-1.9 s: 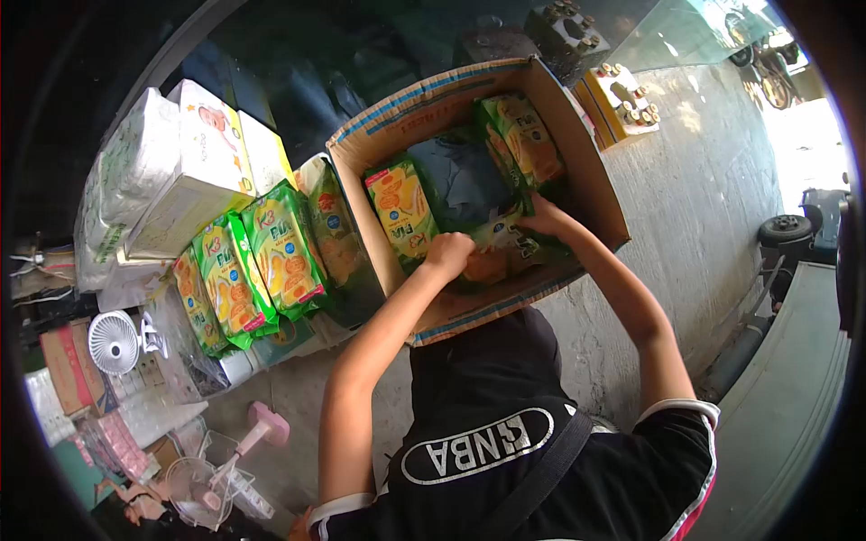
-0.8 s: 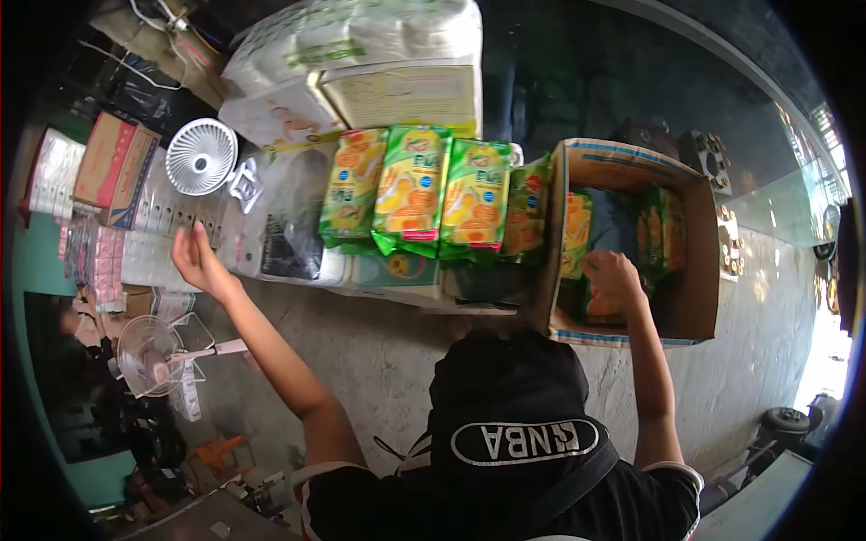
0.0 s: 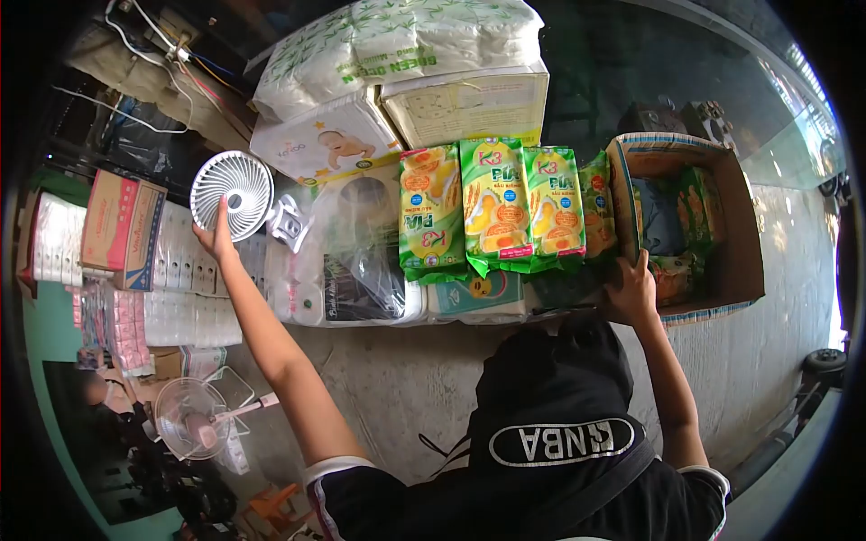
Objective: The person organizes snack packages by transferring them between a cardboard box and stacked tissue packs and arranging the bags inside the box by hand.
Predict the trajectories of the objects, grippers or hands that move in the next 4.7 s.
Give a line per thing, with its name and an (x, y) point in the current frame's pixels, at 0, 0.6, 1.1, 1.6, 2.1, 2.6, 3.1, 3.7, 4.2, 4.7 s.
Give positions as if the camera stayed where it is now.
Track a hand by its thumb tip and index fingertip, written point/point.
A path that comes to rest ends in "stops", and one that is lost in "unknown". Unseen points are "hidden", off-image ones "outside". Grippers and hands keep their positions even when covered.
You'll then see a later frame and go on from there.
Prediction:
green and yellow snack bag: (497, 204) (497, 204) (497, 204) (497, 204) (497, 204) (497, 204) (497, 204) (505, 201) (705, 182) (652, 209)
left hand: (224, 197)/(202, 209) (228, 200)/(191, 230) (169, 353)/(136, 302) unknown
right hand: (610, 288)/(620, 258) (608, 285)/(622, 258) (820, 226)/(826, 174) (815, 209)/(820, 161) (829, 256)/(838, 226) (824, 233)/(830, 207) (712, 183)/(714, 153) (536, 231)/(534, 237) (723, 235)/(720, 231) (666, 251)/(668, 246)

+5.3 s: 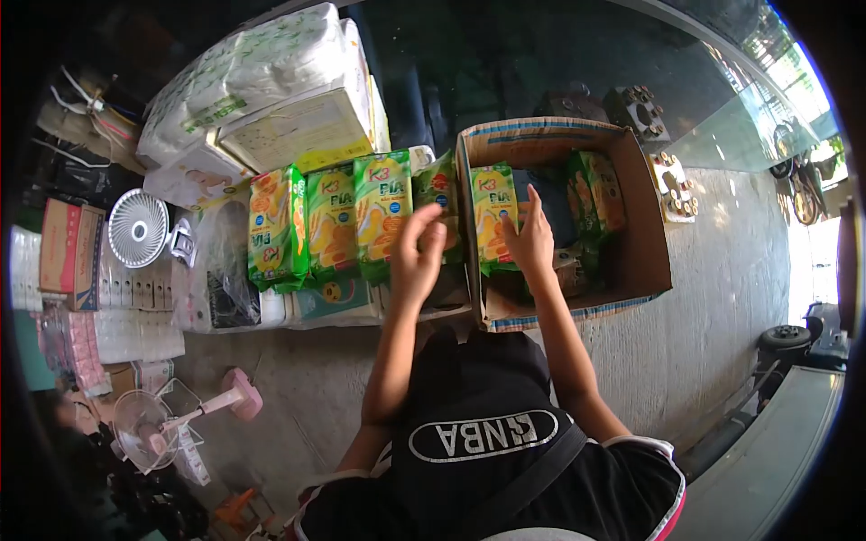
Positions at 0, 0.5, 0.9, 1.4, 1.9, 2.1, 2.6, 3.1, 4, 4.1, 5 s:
green and yellow snack bag: (384, 212) (383, 201) (390, 206) (468, 153) (536, 207) (497, 191) (498, 201) stops
green and yellow snack bag: (276, 227) (276, 227) (276, 227) (276, 227) (276, 227) (276, 227) (276, 227) (276, 225) (362, 230) (403, 217) (603, 184)
left hand: (441, 228)/(438, 212) (377, 232)/(350, 220) (368, 235)/(359, 225) (447, 225)/(434, 202) (524, 237)/(525, 217) (520, 243)/(524, 223) (336, 252)/(332, 242) (266, 248)/(248, 252) (331, 288)/(327, 278) (374, 279)/(374, 266) (595, 246)/(586, 217)
right hand: (504, 220)/(526, 192) (399, 251)/(413, 210) (408, 252)/(419, 209) (521, 236)/(546, 192) (568, 250)/(584, 223) (508, 233)/(530, 201) (500, 228)/(512, 208) (299, 254)/(313, 239) (358, 296)/(359, 267) (388, 287)/(378, 257) (620, 225)/(642, 212)

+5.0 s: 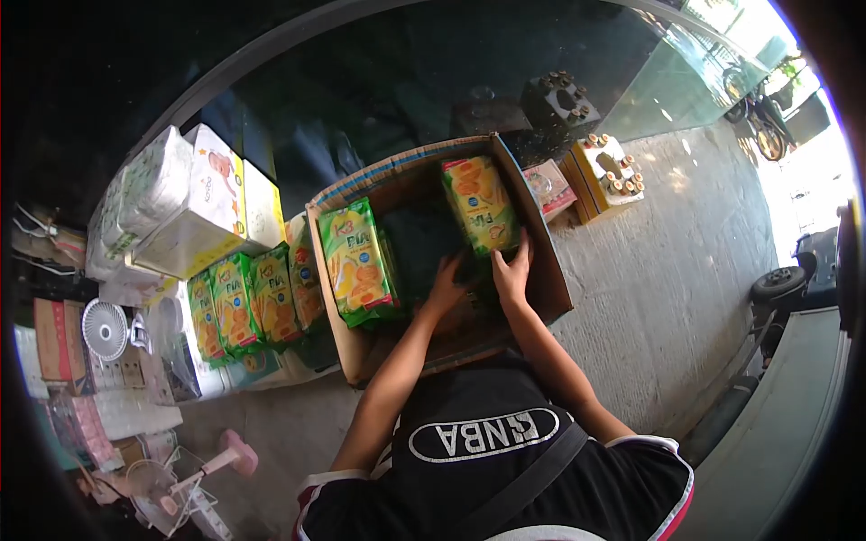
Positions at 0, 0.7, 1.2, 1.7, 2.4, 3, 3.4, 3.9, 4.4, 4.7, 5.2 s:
green and yellow snack bag: (237, 303) (237, 303) (237, 303) (237, 303) (237, 303) (236, 304) (208, 327) (334, 298) (451, 323) (455, 320) (462, 315)
left hand: (476, 278)/(461, 248) (397, 283)/(396, 273) (256, 343)/(254, 338) (258, 370)/(254, 363) (217, 337)/(192, 336) (269, 370)/(270, 368) (233, 386)/(245, 374) (269, 343)/(249, 289) (435, 334)/(412, 313) (438, 331)/(415, 304) (433, 333)/(410, 303)
right hand: (495, 250)/(523, 227) (485, 257)/(502, 225) (412, 276)/(410, 255) (329, 350)/(327, 313) (301, 353)/(298, 316) (245, 319)/(261, 312) (221, 332)/(228, 330) (369, 262)/(377, 260) (471, 300)/(473, 297) (465, 316)/(467, 307) (456, 307)/(457, 298)

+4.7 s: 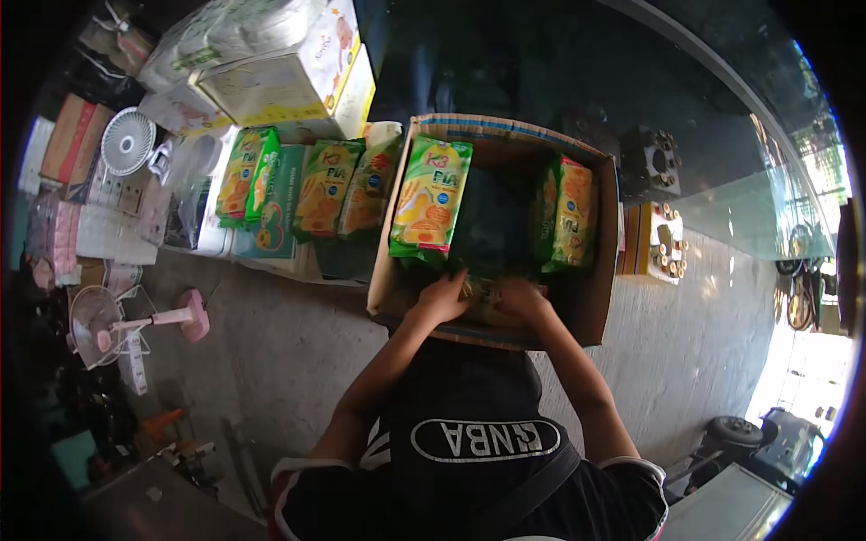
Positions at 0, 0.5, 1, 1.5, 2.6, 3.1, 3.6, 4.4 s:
green and yellow snack bag: (248, 176) (248, 176) (248, 176) (250, 173) (248, 224) (350, 204) (535, 289) (501, 302)
left hand: (474, 300)/(464, 264) (472, 301)/(465, 261) (244, 211)/(238, 201) (231, 207)/(214, 205) (198, 241)/(206, 253) (299, 240)/(306, 189) (498, 329)/(501, 298) (468, 304)/(442, 300)
right hand: (499, 299)/(504, 292) (495, 287)/(498, 279) (460, 262)/(466, 249) (278, 236)/(283, 233) (247, 247)/(263, 255) (374, 274)/(385, 273) (589, 315)/(579, 280) (535, 298)/(533, 281)

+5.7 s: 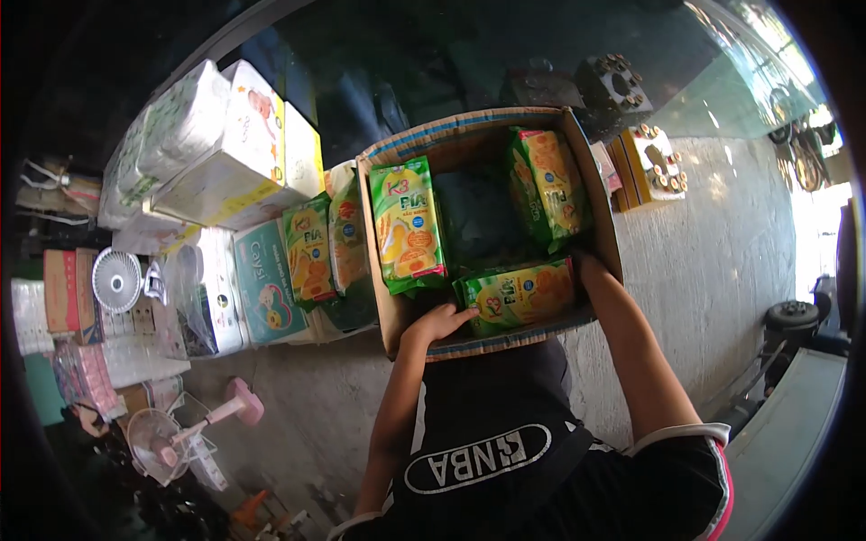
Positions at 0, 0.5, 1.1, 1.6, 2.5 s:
green and yellow snack bag: (310, 252) (310, 252) (310, 252) (305, 254) (407, 286)
left hand: (475, 310)/(457, 313) (464, 295)/(450, 303) (309, 291)/(310, 284) (292, 269)/(290, 273) (353, 308)/(340, 312)
right hand: (563, 247)/(557, 258) (533, 249)/(537, 259) (574, 246)/(584, 248) (314, 326)/(316, 310) (446, 277)/(496, 237)

